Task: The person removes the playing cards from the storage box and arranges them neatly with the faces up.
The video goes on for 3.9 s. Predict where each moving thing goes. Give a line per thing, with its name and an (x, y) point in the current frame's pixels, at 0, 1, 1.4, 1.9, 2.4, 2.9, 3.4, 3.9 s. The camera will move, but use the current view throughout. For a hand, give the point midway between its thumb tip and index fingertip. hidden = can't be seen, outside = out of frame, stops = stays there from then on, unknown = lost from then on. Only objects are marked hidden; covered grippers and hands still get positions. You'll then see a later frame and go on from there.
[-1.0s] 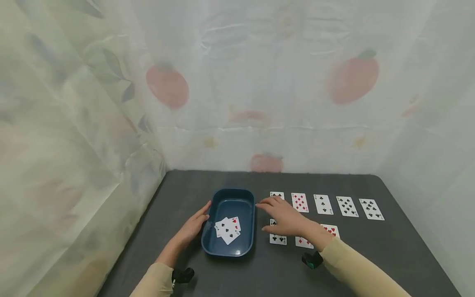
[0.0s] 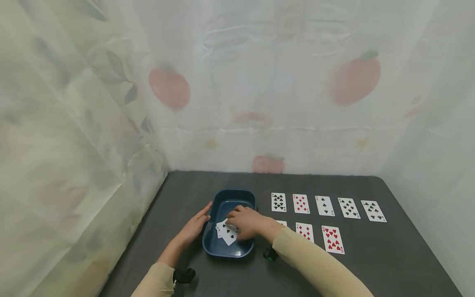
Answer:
three of spades playing card: (228, 232) (228, 232) (229, 232) (228, 232) (229, 232) (227, 239) (227, 242) (242, 218)
right hand: (225, 232) (223, 232) (223, 233) (223, 233) (224, 234) (222, 239) (222, 243) (238, 218)

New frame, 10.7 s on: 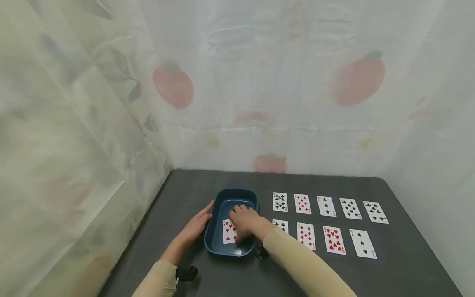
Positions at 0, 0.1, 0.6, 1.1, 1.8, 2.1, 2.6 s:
seven of hearts playing card: (230, 231) (230, 231) (231, 233) (230, 234) (226, 241) (226, 241) (235, 225)

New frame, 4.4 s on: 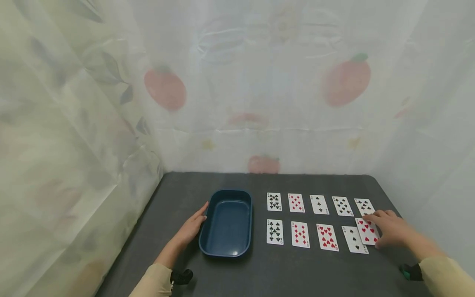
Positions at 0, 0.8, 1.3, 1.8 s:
seven of hearts playing card: (368, 231) (382, 238) stops
right hand: (365, 234) (380, 241) (380, 243) (382, 244)

